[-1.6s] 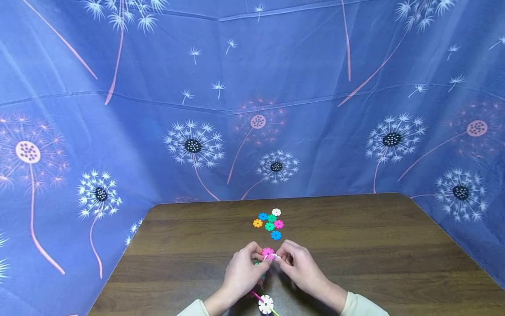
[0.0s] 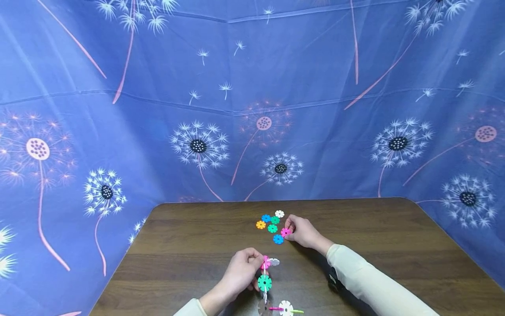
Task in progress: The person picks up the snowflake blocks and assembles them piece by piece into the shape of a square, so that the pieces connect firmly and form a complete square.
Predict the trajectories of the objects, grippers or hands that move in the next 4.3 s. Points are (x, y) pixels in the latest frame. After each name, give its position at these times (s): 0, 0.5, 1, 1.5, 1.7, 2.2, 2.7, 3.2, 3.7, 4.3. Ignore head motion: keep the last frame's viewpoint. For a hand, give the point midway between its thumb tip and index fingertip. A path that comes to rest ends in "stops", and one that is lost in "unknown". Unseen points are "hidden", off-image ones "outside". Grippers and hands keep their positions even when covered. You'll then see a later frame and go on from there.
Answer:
multicolored snowflake block assembly: (265, 284) (267, 282) (268, 279) (269, 281) (270, 283) (271, 288) (270, 286) (262, 289) (255, 290) (253, 290)
pink snowflake block: (286, 233) (288, 251) (287, 259) (287, 261) (287, 262) (288, 266) (288, 266) (282, 267) (272, 264) (270, 266)
left hand: (270, 264) (271, 261) (271, 259) (273, 261) (273, 262) (275, 268) (275, 264) (283, 269) (277, 266) (274, 266)
right hand: (292, 236) (291, 256) (290, 263) (289, 264) (289, 265) (292, 270) (290, 269) (283, 267) (285, 235) (286, 217)

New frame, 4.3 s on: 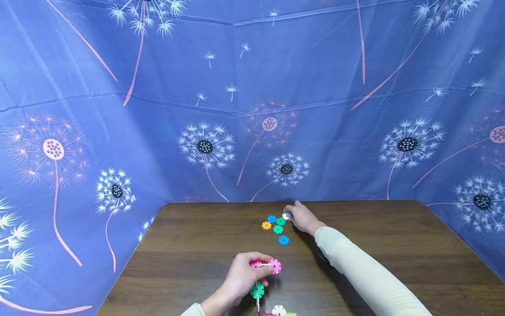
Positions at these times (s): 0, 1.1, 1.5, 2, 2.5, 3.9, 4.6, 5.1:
white snowflake block: (286, 216) (296, 260) (291, 268) (290, 269) (287, 274) (280, 265) stops
blue snowflake block: (283, 240) (283, 240) (283, 240) (283, 240) (283, 240) (291, 251) (291, 265) (291, 267)
right hand: (291, 218) (300, 265) (296, 272) (293, 276) (291, 280) (296, 255) (294, 267) (294, 269)

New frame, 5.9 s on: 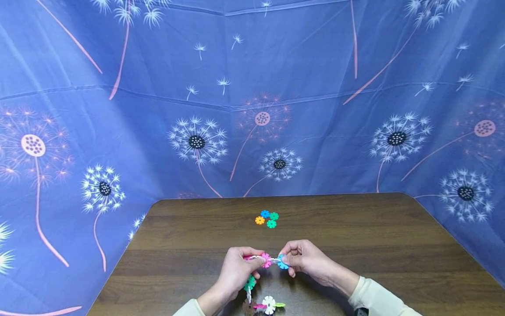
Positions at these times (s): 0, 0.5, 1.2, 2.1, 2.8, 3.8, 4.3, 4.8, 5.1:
multicolored snowflake block assembly: (250, 284) (265, 301) (260, 299) (260, 298) (267, 301) (275, 303) stops
pink snowflake block: (266, 261) (270, 274) (260, 282) (257, 281) (261, 282) (266, 286) (264, 288) stops
white snowflake block: (275, 260) (275, 266) (264, 271) (259, 271) (262, 272) (266, 274) (264, 276) stops
blue snowflake block: (282, 262) (282, 259) (267, 262) (262, 260) (265, 261) (266, 264) stops
green snowflake block: (274, 216) (274, 216) (274, 216) (281, 222) (276, 259) (275, 263) (275, 266) stops
left hand: (271, 259) (281, 267) (271, 269) (267, 266) (268, 267) (270, 268) stops
right hand: (285, 263) (282, 258) (277, 240) (287, 225) (283, 264) (280, 270) (279, 272) (275, 254) (277, 226)

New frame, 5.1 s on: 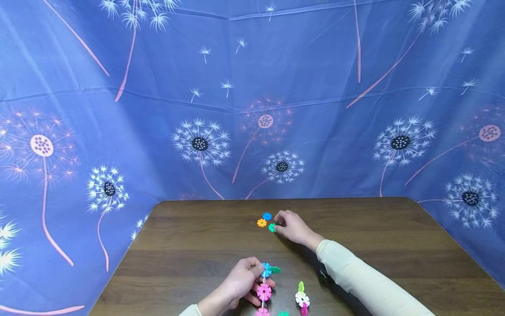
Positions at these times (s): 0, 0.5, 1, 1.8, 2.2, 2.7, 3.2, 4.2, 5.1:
multicolored snowflake block assembly: (273, 304) (273, 302) (276, 300) (277, 299) (275, 299) (275, 300) (274, 302) (272, 295) (275, 294)
green snowflake block: (272, 227) (278, 234) (285, 256) (286, 266) (286, 269) (287, 270) (286, 275) (278, 269) (278, 265)
orange snowflake block: (262, 223) (262, 223) (262, 223) (262, 223) (262, 223) (262, 223) (262, 223) (261, 223) (287, 255)
right hand: (279, 228) (283, 237) (289, 259) (288, 267) (287, 269) (287, 271) (286, 273) (266, 225) (291, 259)

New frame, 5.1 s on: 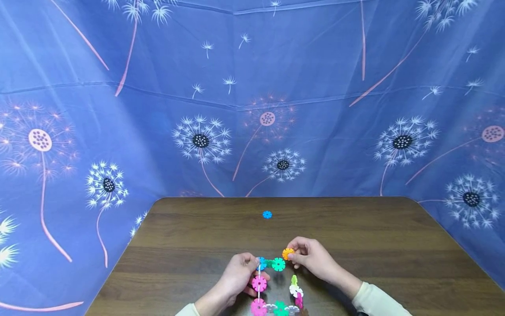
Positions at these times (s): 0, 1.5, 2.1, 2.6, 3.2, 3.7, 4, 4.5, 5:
green snowflake block: (279, 264) (279, 263) (269, 266) (263, 268) (261, 266) stops
orange snowflake block: (288, 254) (290, 261) (278, 267) (274, 267) (271, 264) (271, 259) (273, 260) stops
blue snowflake block: (267, 214) (267, 214) (267, 214) (267, 214) (272, 221) (282, 255) (284, 261) stops
left hand: (265, 267) (267, 265) (283, 272) (277, 272) (275, 270) (274, 264) (276, 266) stops
right hand: (292, 258) (292, 267) (284, 272) (278, 226) (277, 224) (285, 254) (286, 261) (284, 263) (283, 263)

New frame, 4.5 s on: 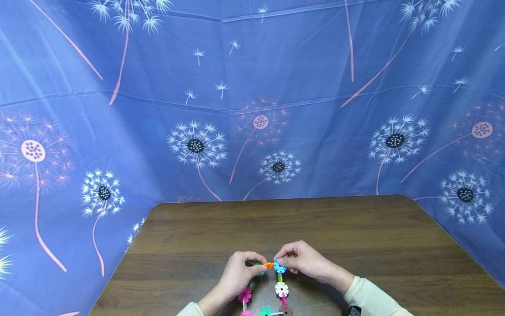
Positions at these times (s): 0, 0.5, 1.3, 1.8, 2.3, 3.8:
right hand: (281, 265) (280, 264) (286, 267) (286, 286) stops

